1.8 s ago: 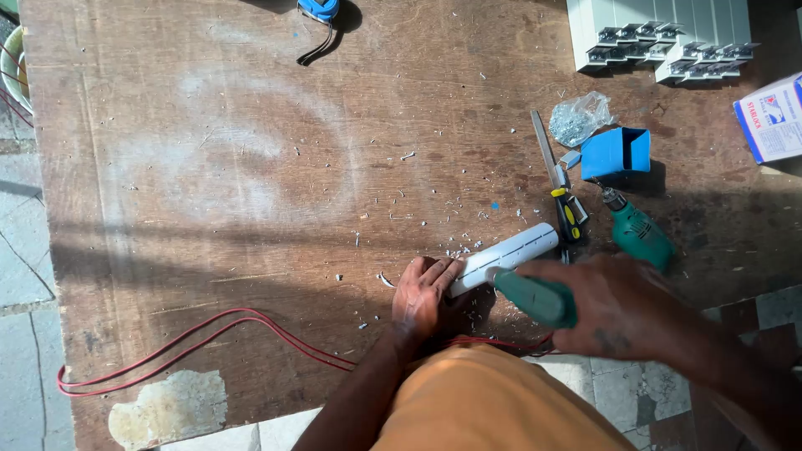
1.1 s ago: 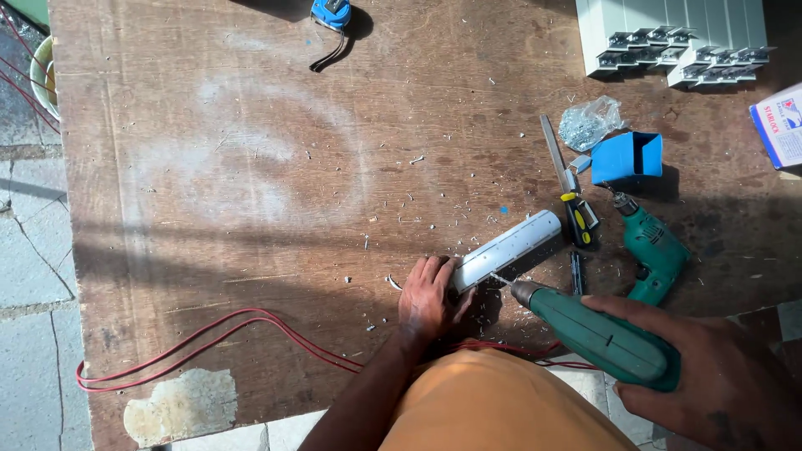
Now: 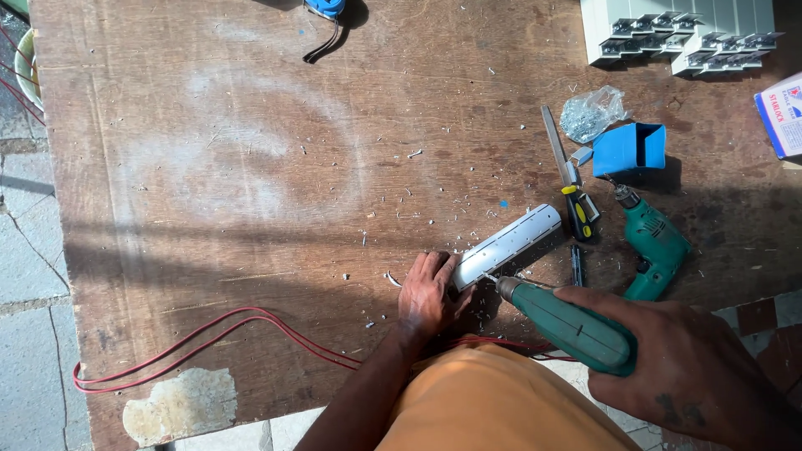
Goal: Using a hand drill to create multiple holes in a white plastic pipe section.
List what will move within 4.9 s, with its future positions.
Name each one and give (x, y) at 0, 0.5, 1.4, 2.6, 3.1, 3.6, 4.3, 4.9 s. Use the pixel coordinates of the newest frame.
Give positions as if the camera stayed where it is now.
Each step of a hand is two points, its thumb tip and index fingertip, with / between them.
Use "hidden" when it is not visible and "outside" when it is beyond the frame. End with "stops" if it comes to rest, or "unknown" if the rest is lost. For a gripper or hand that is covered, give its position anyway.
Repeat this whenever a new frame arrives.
white plastic pipe section: (504, 249) (506, 251) (499, 253) (491, 258) (489, 278) stops
green electric drill: (569, 324) (582, 325) (562, 317) hidden (687, 360) (694, 365) (634, 332) (634, 304)
left hand: (471, 288)/(459, 255) (473, 291)/(457, 259) (457, 292)/(452, 268) (453, 298)/(438, 264) (460, 307)/(449, 254) (458, 299)/(436, 255) (461, 303)/(458, 261) (461, 306)/(457, 261)
right hand: (598, 382)/(572, 296) (617, 380)/(579, 293) (591, 376)/(559, 296) unknown

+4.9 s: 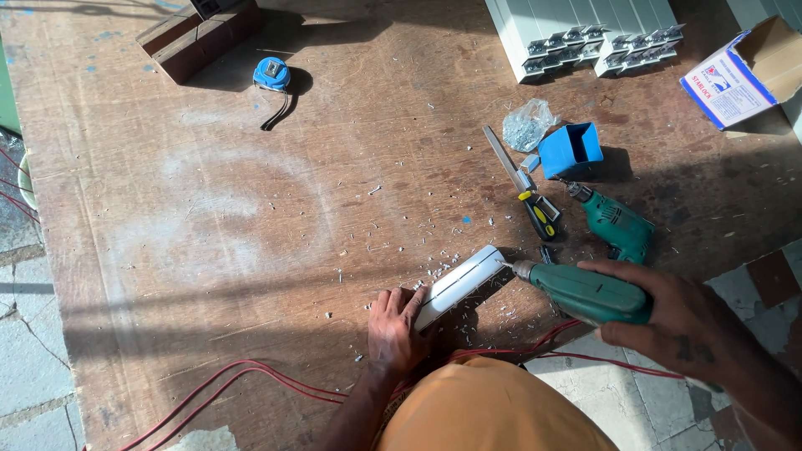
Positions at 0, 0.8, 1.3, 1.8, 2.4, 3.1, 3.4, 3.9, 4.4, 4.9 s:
white plastic pipe section: (456, 288) (455, 288) (457, 288) (438, 298) (433, 300) (434, 296) (442, 291) (414, 285) (406, 253) (423, 297)
green electric drill: (586, 293) (584, 274) (569, 257) (582, 275) (598, 349) (585, 359) (578, 357) (594, 362) (654, 368) (591, 361)
left hand: (438, 327)/(424, 283) (434, 328)/(420, 287) (443, 312)/(436, 268) (456, 305)/(445, 272) (459, 296)/(452, 265) (444, 313)/(427, 265) (437, 310)/(433, 270) (440, 302)/(421, 264) (433, 283)/(425, 236) (440, 311)/(433, 265)
right hand: (600, 338)/(587, 270) (593, 317)/(584, 256) (574, 301)/(565, 235) (594, 317)/(578, 253) (596, 381)/(609, 323) (588, 402)/(595, 334) (583, 402)/(589, 331) (595, 409)/(604, 339) (644, 413)/(671, 350) (598, 408)/(603, 336)

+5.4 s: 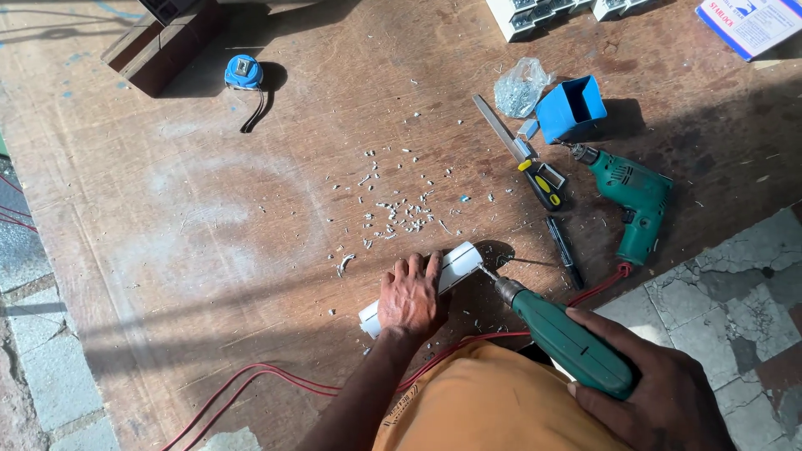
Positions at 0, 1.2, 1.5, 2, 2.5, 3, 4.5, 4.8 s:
white plastic pipe section: (421, 288) (425, 293) (424, 293) (425, 295) (424, 295) (422, 291) (442, 290) (436, 284)
green electric drill: (566, 338) (566, 343) (557, 341) (555, 340) (545, 332) (570, 334) (541, 330) (557, 338)
right hand: (578, 388)/(578, 308) (576, 391)/(572, 313) (571, 390)/(565, 309) (568, 391)/(562, 308) (564, 387)/(553, 300) (578, 394)/(575, 305) (538, 376)/(543, 298) (567, 388)/(564, 307)

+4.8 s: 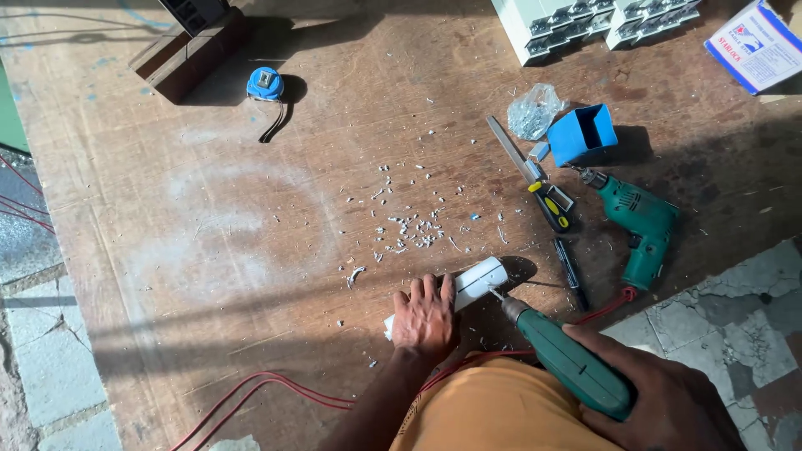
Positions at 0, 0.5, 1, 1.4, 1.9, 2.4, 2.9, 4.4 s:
green electric drill: (570, 358) (564, 361) (557, 359) (540, 349) (575, 365) (561, 357) (561, 356) (568, 362)
right hand: (580, 409)/(577, 327) (575, 411)/(569, 327) (566, 414)/(559, 327) (561, 409)/(549, 322) (583, 419)/(580, 331) (565, 410)/(566, 325) (574, 418)/(565, 322) (577, 419)/(572, 328)

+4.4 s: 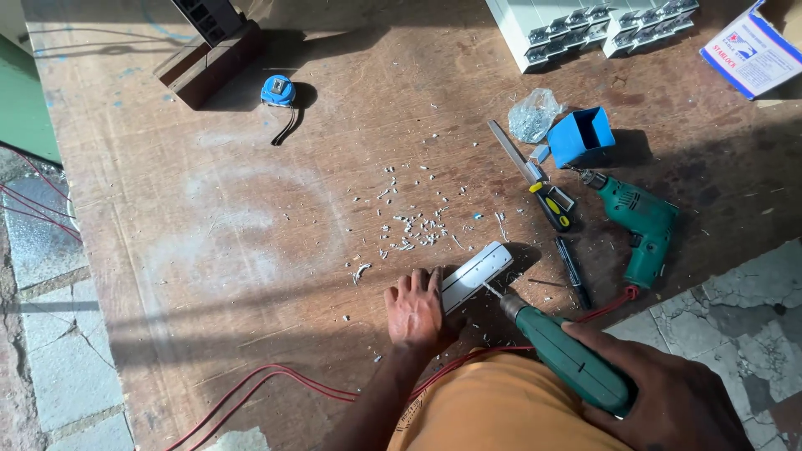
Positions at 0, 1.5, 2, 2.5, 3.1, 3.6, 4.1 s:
white plastic pipe section: (461, 286) (472, 293) (471, 288) (478, 295) (472, 265) stops
green electric drill: (570, 355) (529, 348) (558, 353) (533, 344) (569, 349) (555, 346) (551, 341)
left hand: (466, 320)/(435, 267) (461, 323)/(448, 283) (447, 316)/(443, 283) (457, 321)/(448, 284) (461, 311)/(431, 259) (452, 316)/(436, 274) (453, 311)/(436, 276)
right hand: (579, 410)/(574, 321) (544, 389)/(534, 315) (574, 411)/(560, 323) (553, 394)/(544, 319) (578, 398)/(574, 315) (567, 400)/(559, 317) (559, 390)/(553, 311)

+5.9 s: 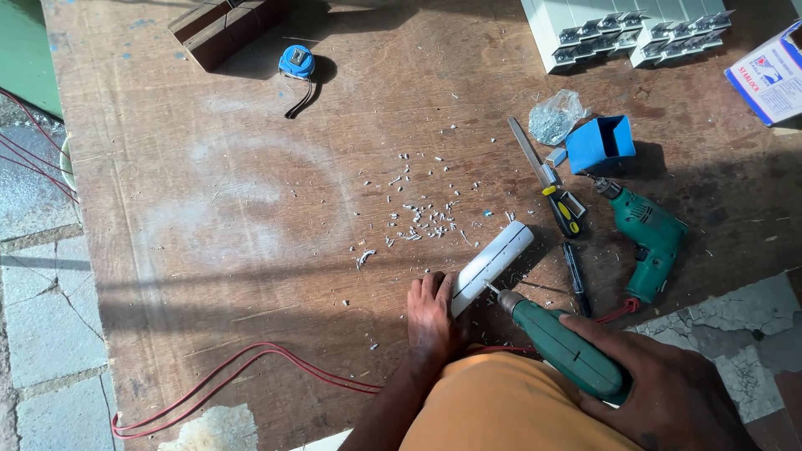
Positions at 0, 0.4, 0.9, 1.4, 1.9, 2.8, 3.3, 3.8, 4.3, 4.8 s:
white plastic pipe section: (487, 271) (488, 268) (494, 273) (485, 271) (489, 271) (492, 274) (491, 274) (494, 276) (475, 281) (472, 285)
green electric drill: (566, 347) (567, 331) (563, 320) (606, 338) (585, 335) (583, 337) (580, 332) (572, 325) (627, 348) (585, 340)
left hand: (464, 314)/(451, 272) (463, 319)/(450, 271) (469, 308)/(455, 272) (461, 324)/(444, 271) (448, 302)/(455, 266) (461, 312)/(458, 272) (461, 309)/(458, 270) (464, 311)/(461, 272) (451, 319)/(443, 275) (466, 314)/(450, 274)
right hand: (572, 396)/(570, 318) (592, 386)/(576, 304) (592, 365)/(554, 287) (631, 387)/(604, 304) (606, 390)/(590, 305) (604, 394)/(590, 308) (601, 388)/(585, 302) (604, 372)/(572, 292) (652, 400)/(627, 311) (608, 395)/(592, 311)

